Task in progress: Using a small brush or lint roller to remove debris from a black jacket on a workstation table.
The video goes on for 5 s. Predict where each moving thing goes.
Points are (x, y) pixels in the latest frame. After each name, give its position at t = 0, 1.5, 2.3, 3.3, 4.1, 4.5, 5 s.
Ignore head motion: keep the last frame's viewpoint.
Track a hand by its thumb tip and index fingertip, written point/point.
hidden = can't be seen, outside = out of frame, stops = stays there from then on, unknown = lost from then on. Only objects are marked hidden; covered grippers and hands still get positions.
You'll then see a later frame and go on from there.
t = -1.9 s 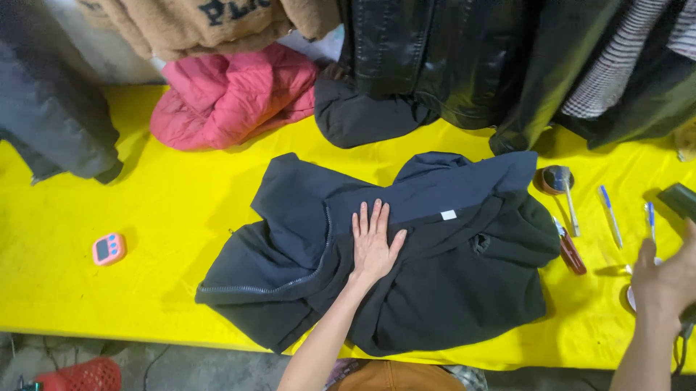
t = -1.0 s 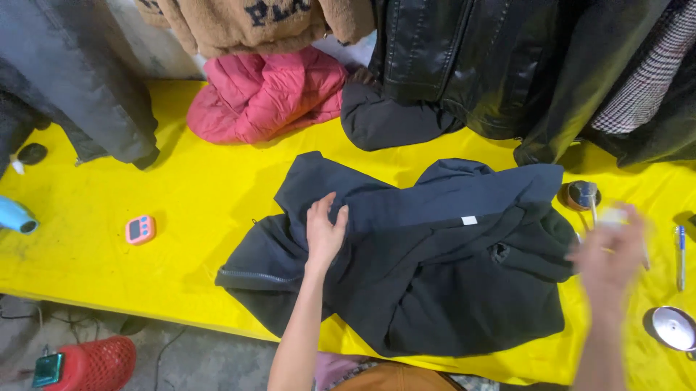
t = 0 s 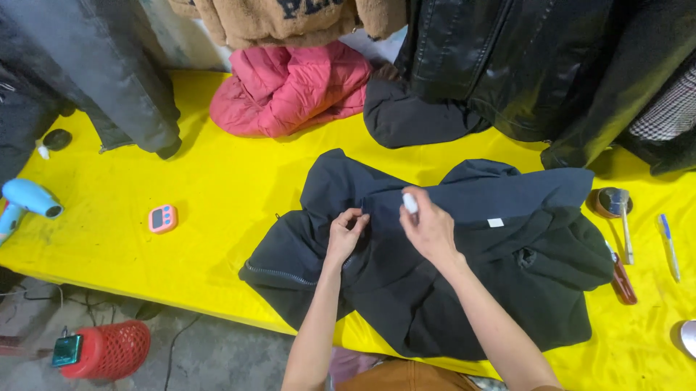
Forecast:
small clear spray bottle with white top: (411, 205) (448, 192) (377, 218) (471, 189) (398, 222) (483, 205) (441, 196)
right hand: (399, 210)/(401, 194) (433, 191)/(443, 178) (367, 221)/(370, 208) (457, 191)/(467, 181) (386, 228)/(387, 215) (470, 206)/(476, 194) (427, 198)/(435, 183)

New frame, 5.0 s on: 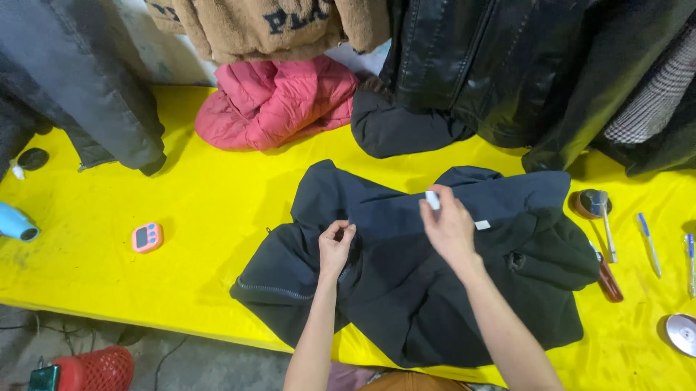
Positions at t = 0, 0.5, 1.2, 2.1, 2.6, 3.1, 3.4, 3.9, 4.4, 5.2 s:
small clear spray bottle with white top: (433, 202) (403, 222) (457, 200) (577, 222) (663, 266) (681, 278) (677, 279) (676, 287) (669, 288) (669, 288)
right hand: (419, 205)/(426, 190) (391, 229)/(392, 215) (445, 202)/(449, 190) (562, 222)/(577, 213) (657, 260)/(680, 261) (669, 270)/outside (661, 274)/outside (659, 279)/outside (669, 275)/outside (612, 230)/(625, 219)

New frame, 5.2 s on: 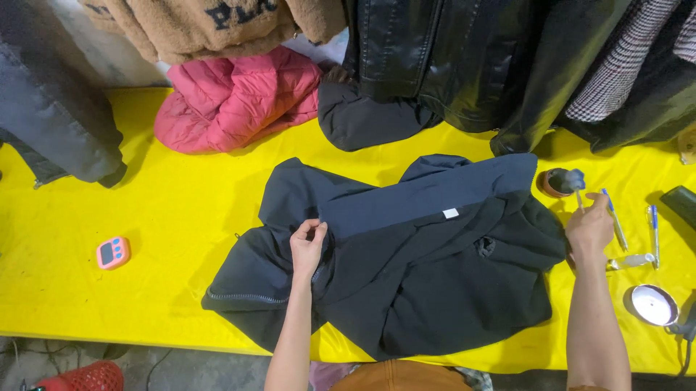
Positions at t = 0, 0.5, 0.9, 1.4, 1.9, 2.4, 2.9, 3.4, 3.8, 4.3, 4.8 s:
small long-handled brush: (579, 200) (578, 194) (586, 194) (568, 193) (546, 180) (418, 206) (379, 213) (429, 201) (418, 202) (372, 205) (364, 221)
right hand: (576, 209)/(588, 197) (578, 200)/(578, 192) (585, 199)/(584, 188) (570, 198)/(569, 192) (546, 200)/(548, 176) (418, 223)/(411, 199) (384, 227)/(374, 205) (428, 218)/(418, 196) (418, 220)/(407, 198) (374, 221)/(360, 202) (371, 235)/(353, 218)

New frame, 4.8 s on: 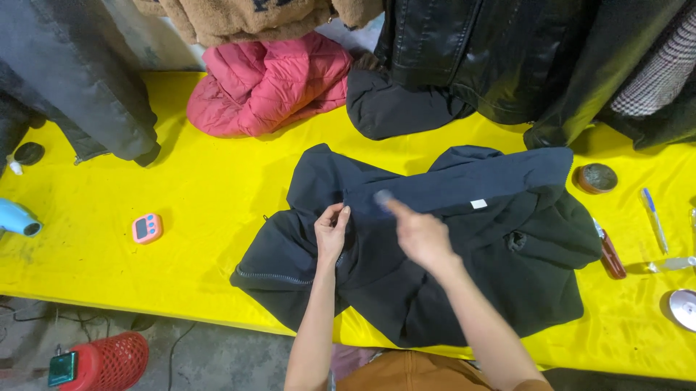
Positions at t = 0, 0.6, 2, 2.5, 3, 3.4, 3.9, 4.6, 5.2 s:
small long-handled brush: (394, 209) (413, 203) (462, 195) (426, 204) (397, 200) (448, 187) (443, 193) (401, 215) (403, 218)
left hand: (348, 208)/(348, 206) (348, 199)/(351, 198) (357, 195)/(351, 188) (351, 200)/(354, 188) (351, 203)/(351, 191) (360, 190)/(353, 184) (358, 190)/(354, 180) (359, 188)/(355, 179) (355, 192)/(350, 183)
right hand: (401, 222)/(383, 204) (418, 219)/(403, 200) (466, 217)/(456, 194) (432, 223)/(420, 198) (406, 220)/(392, 194) (449, 206)/(440, 180) (445, 213)/(435, 184) (407, 238)/(392, 211) (414, 238)/(395, 213)

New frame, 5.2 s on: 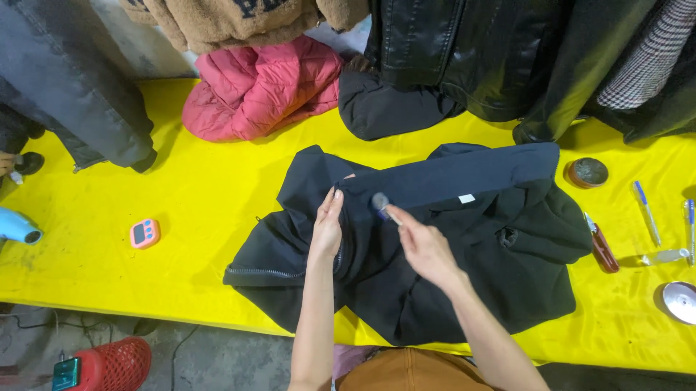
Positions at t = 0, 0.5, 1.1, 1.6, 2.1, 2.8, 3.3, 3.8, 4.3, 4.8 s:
small long-handled brush: (391, 215) (382, 192) (375, 205) (379, 215) (381, 209) (398, 188) (397, 203) (394, 211) (376, 213) (369, 200)
right hand: (402, 235)/(384, 210) (388, 211)/(371, 185) (382, 223)/(364, 197) (387, 235)/(368, 210) (392, 231)/(378, 204) (407, 208)/(394, 184) (407, 222)/(393, 198) (404, 234)/(390, 209) (391, 236)/(372, 209) (382, 222)/(365, 197)

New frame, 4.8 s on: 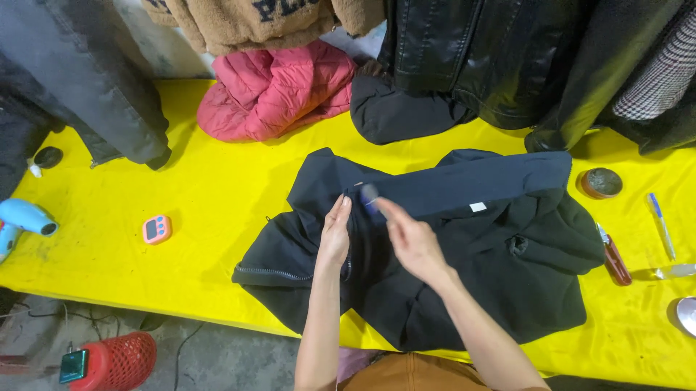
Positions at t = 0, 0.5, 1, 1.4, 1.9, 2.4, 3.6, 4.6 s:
small long-handled brush: (377, 205) (382, 216) (384, 226) (419, 210) (414, 213) (367, 215) (411, 208) (404, 198)
left hand: (349, 200)/(345, 195) (348, 197)/(343, 194) (346, 200)/(343, 194) (348, 202)/(344, 197) (349, 201)/(345, 196) (342, 208)/(348, 197) (350, 224)/(349, 204) (349, 224)/(349, 204)
right hand: (389, 228)/(373, 202) (390, 235)/(374, 212) (391, 244)/(373, 220) (425, 231)/(415, 204) (424, 235)/(412, 209) (381, 238)/(364, 211) (419, 229)/(404, 204) (412, 218)/(397, 192)

